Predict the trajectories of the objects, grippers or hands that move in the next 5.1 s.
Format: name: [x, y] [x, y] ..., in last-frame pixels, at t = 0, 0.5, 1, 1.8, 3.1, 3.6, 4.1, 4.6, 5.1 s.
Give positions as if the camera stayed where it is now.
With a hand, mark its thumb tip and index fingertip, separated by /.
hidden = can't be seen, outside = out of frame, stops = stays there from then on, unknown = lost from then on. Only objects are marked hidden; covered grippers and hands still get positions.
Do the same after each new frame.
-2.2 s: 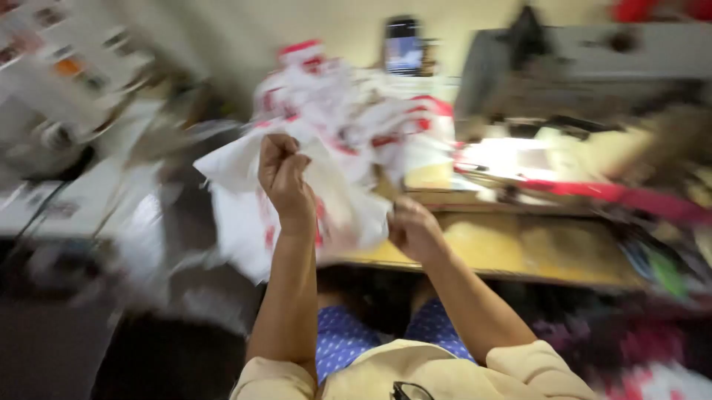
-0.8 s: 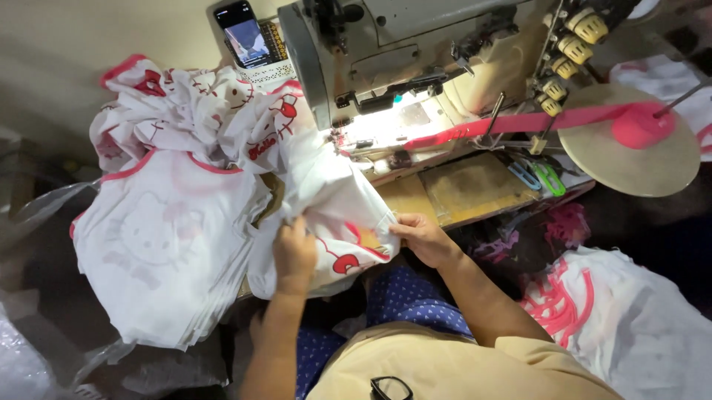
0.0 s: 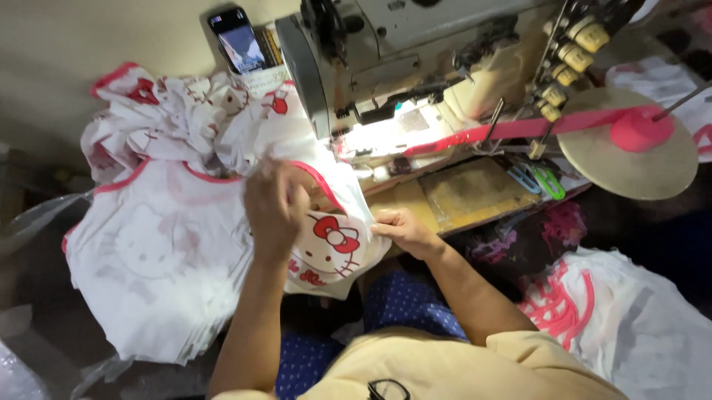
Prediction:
white Hello Kitty shirt with pink trim: [323, 228] [315, 225] [283, 172] [228, 162] [243, 144] stops
white Hello Kitty shirt with pink trim: [156, 256] [156, 256] [156, 256] [159, 256] [333, 235] [341, 232] [329, 230] [323, 224] [313, 221]
left hand: [293, 182]/[290, 162] [317, 269]/[334, 238] [269, 162]/[285, 146] [169, 298]/[154, 291] [341, 202]/[338, 179] [334, 195]/[331, 185] [295, 196]/[275, 172] [315, 234]/[328, 205] [312, 268]/[333, 231]
right hand: [367, 229]/[367, 232] [381, 237]/[373, 220] [352, 182]/[341, 173] [259, 174]/[248, 159] [379, 227]/[372, 227] [376, 216]/[382, 214] [375, 237]/[384, 244] [361, 235]/[363, 238] [379, 238]/[373, 212]

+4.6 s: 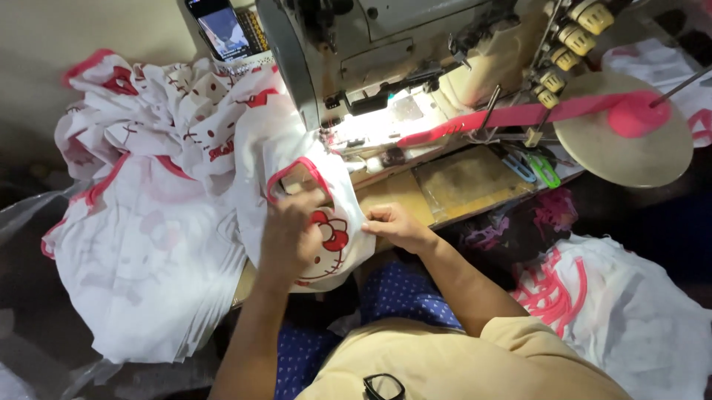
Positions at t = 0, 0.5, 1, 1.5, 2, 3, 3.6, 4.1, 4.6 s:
white Hello Kitty shirt with pink trim: [317, 217] [306, 214] [277, 158] [230, 153] [236, 145] [236, 145] [236, 145] [236, 145] hidden
white Hello Kitty shirt with pink trim: [145, 256] [145, 256] [145, 256] [145, 256] [135, 262] [329, 236] [326, 227] [308, 213] [308, 206]
left hand: [309, 226]/[322, 196] [307, 260]/[327, 222] [263, 145]/[278, 129] [186, 254]/[186, 248] [193, 297]/[196, 298] [333, 178]/[320, 153] [287, 216]/[273, 191] [258, 154]/[257, 149] [319, 257]/[309, 228]
right hand: [356, 226]/[359, 229] [375, 228]/[368, 202] [342, 167]/[327, 159] [260, 200]/[250, 187] [219, 219]/[207, 209] [380, 199]/[380, 204] [383, 221]/[385, 225] [357, 205]/[356, 209] [369, 216]/[363, 199]

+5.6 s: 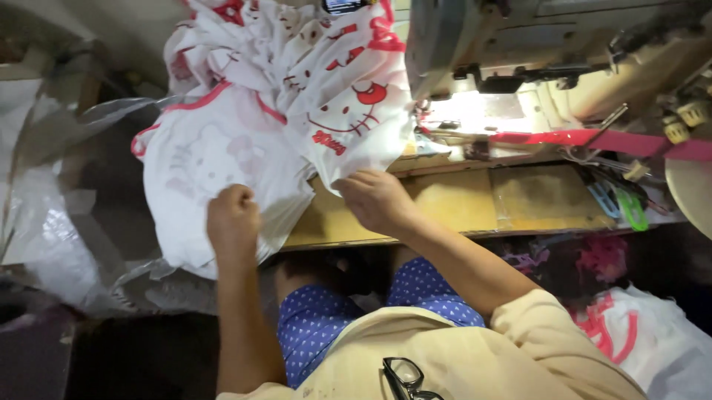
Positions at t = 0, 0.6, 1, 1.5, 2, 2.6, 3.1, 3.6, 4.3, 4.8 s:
white Hello Kitty shirt with pink trim: [350, 117] [356, 68] stops
white Hello Kitty shirt with pink trim: [217, 172] [227, 166] [375, 219] [402, 212] [407, 197] [374, 193] [388, 186] [395, 185] [398, 166] [390, 169]
left hand: [249, 203]/[249, 197] [228, 224]/[217, 236] [409, 173]/[422, 156] [417, 156]/[408, 138] [358, 204]/[365, 193] [355, 116]/[345, 109] [361, 225]/[363, 203] [358, 213]/[347, 172] [297, 142]/[297, 137] [309, 166]/[315, 161]
right hand: [342, 194]/[332, 187] [301, 178]/[283, 157] [426, 207]/[421, 202] [449, 188]/[449, 190] [446, 203]/[447, 206] [423, 195]/[424, 199] [433, 201]/[436, 185] [437, 198]/[436, 180] [437, 167]/[429, 154] [432, 169]/[428, 158]

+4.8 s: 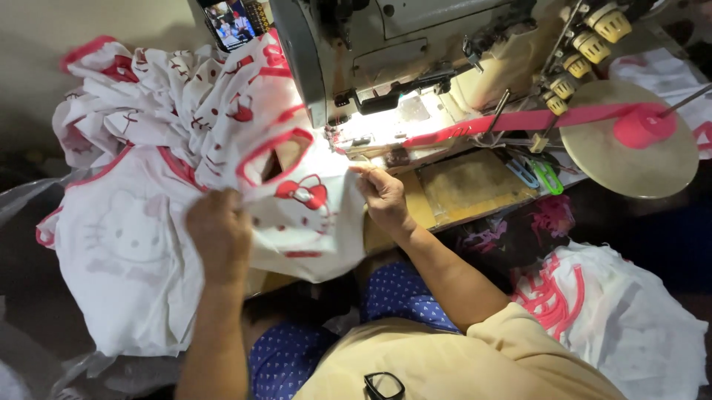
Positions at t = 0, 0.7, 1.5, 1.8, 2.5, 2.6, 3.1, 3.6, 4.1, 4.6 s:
white Hello Kitty shirt with pink trim: [298, 200] [245, 163] [238, 148] [238, 148] [238, 148] [238, 148] [238, 148] [238, 148] [238, 148] hidden
white Hello Kitty shirt with pink trim: [131, 244] [131, 244] [127, 263] [224, 257] [332, 236] [332, 222] [313, 228] [310, 212] [298, 192] [241, 163]
left hand: [234, 208]/[238, 202] [231, 152]/[188, 110] [165, 316]/[167, 334] [241, 217]/[236, 213] [326, 170]/[319, 150] [315, 200]/[311, 191] [269, 170]/[255, 158] [320, 235]/[305, 203] [270, 214]/[284, 180] [290, 207]/[278, 176]
right hand: [358, 181]/[351, 172] [316, 186]/[313, 170] [210, 227]/[186, 205] [326, 225]/[318, 207] [380, 202]/[382, 200] [378, 212]/[379, 212] [370, 232]/[369, 233] [366, 219]/[360, 193] [354, 190]/[348, 173] [317, 186]/[307, 168]

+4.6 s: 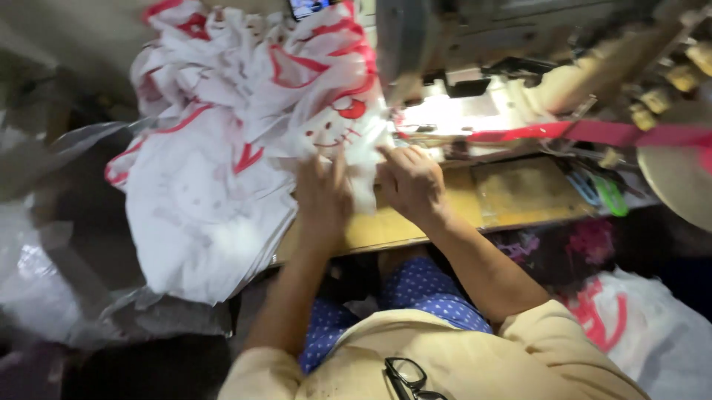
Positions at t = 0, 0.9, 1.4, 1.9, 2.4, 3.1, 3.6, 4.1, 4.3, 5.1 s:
white Hello Kitty shirt with pink trim: [334, 128] [345, 117] [345, 117] [345, 117] [345, 117] [345, 117] [345, 117] hidden hidden hidden
white Hello Kitty shirt with pink trim: [200, 200] [191, 204] [359, 221] [383, 215] [382, 201] [372, 195] [368, 189] [349, 130] [327, 138] [330, 147]
left hand: [350, 183]/[344, 151] [201, 261]/[210, 269] [390, 169]/[393, 150] [397, 154]/[392, 134] [345, 205]/[343, 213] [353, 147]/[337, 124] [347, 193]/[373, 166] [334, 100]/[346, 86] [276, 163]/[272, 139] [195, 244]/[188, 268]
right hand: [381, 166]/[374, 147] [276, 190]/[260, 174] [424, 201]/[411, 200] [438, 190]/[440, 197] [441, 198]/[443, 199] [414, 207]/[412, 205] [423, 193]/[421, 173] [405, 154]/[393, 154] [329, 182]/[326, 168] [273, 206]/[269, 197]

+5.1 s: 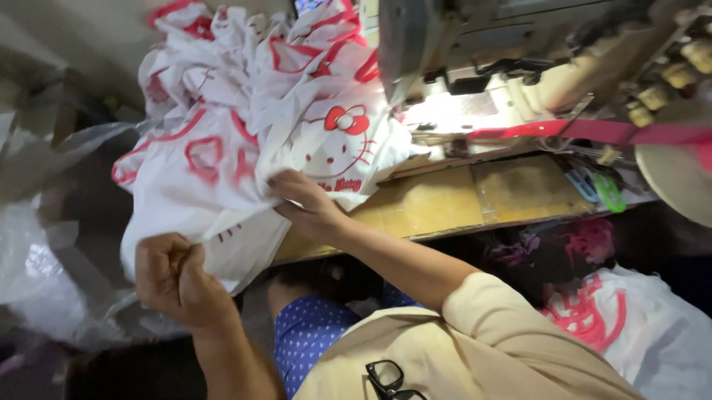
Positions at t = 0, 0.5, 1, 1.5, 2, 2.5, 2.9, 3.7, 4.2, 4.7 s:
white Hello Kitty shirt with pink trim: [328, 144] [352, 129] [333, 117] [350, 90] stops
white Hello Kitty shirt with pink trim: [200, 194] [367, 212] [338, 223] [346, 219] [358, 204] [372, 204] [375, 204] [391, 196] [375, 202] [381, 196]
left hand: [194, 240]/[188, 263] [347, 145]/[341, 136] [277, 129]/[271, 90] [325, 166]/[332, 152] [330, 120]/[331, 114] [386, 172]/[395, 151] [383, 170]/[390, 148] [381, 136]/[382, 111] [337, 199]/[330, 159] [351, 174]/[337, 145]
right hand: [272, 203]/[268, 194] [423, 198]/[419, 198] [376, 188]/[376, 192] [382, 191]/[383, 192] [405, 191]/[402, 190] [396, 167]/[399, 119] [397, 168]/[387, 145] [421, 178]/[422, 176] [429, 185]/[425, 196] [429, 219]/[430, 224]

